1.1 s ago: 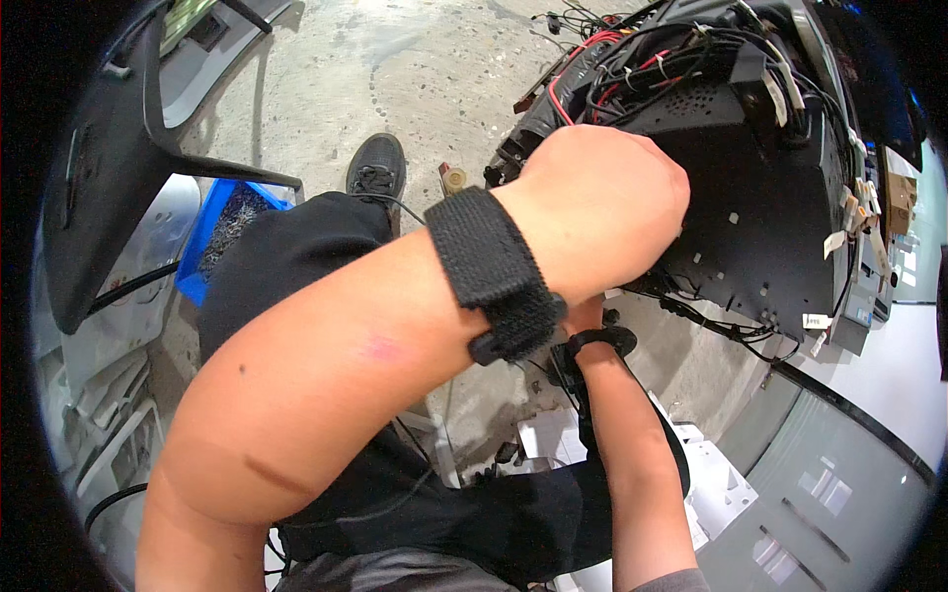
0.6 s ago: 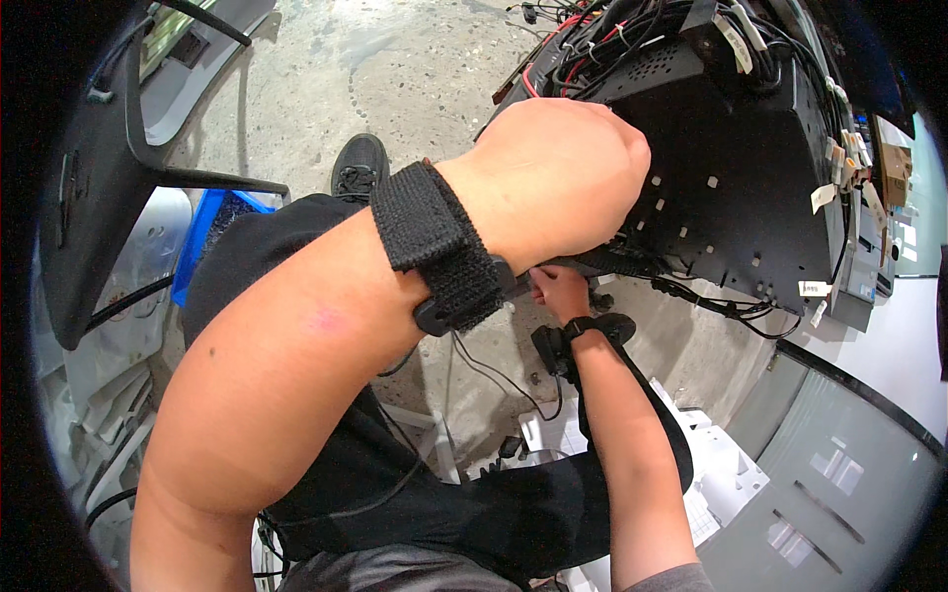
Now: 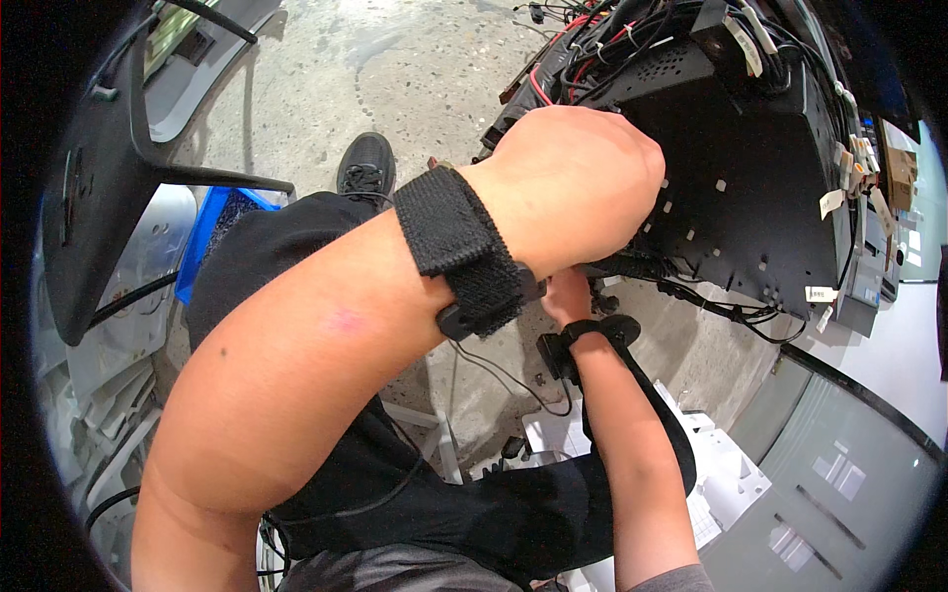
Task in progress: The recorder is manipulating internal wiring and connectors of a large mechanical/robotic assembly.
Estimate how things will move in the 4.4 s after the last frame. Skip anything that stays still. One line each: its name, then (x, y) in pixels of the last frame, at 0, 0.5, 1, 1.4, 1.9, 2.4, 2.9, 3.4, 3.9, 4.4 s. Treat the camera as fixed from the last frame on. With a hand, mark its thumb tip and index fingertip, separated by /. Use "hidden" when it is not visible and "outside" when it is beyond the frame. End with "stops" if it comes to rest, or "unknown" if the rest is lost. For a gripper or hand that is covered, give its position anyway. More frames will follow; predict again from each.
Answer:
left hand: (607, 195)/(606, 180) (634, 192)/(615, 173) (625, 188)/(606, 170) (606, 182)/(601, 159) (597, 160)/(584, 139) (599, 163)/(586, 142) (596, 163)/(585, 142) (598, 167)/(589, 148) stops
right hand: (545, 273)/(544, 272) (557, 282)/(562, 287) (552, 272)/(557, 265) (537, 279)/(540, 277) (546, 283)/(556, 284) (543, 273)/(552, 282) (542, 281)/(548, 282) (544, 278)/(546, 269) (537, 272)/(540, 272) (549, 279)/(555, 279)

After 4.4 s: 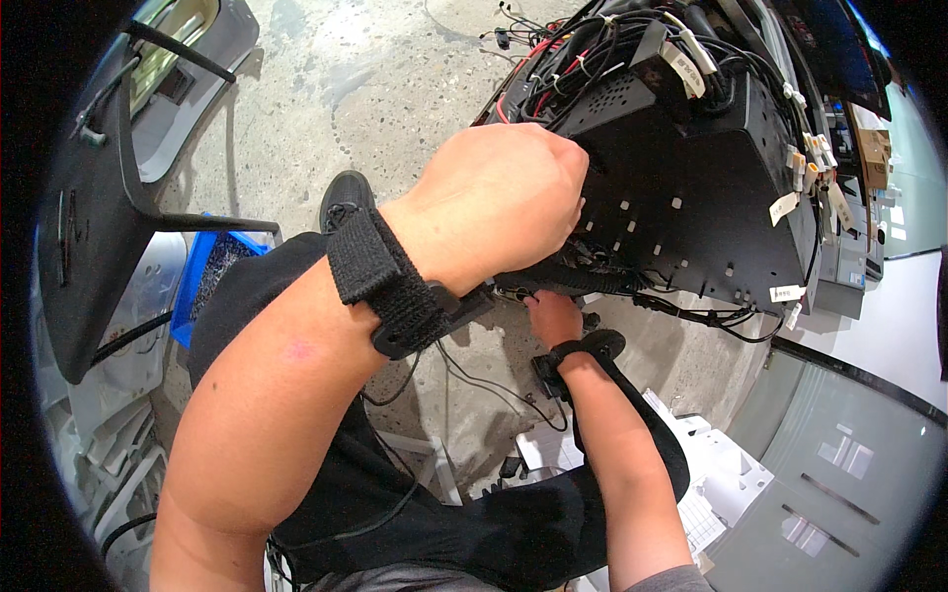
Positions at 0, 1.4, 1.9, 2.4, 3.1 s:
left hand: (560, 200)/(552, 182) (555, 197)/(546, 180) (533, 158)/(518, 144) (525, 152)/(508, 138) (526, 147)/(511, 133)
right hand: (530, 302)/(537, 301) (530, 296)/(533, 300) (530, 303)/(532, 294) (519, 308)/(517, 305) (536, 296)/(539, 290)

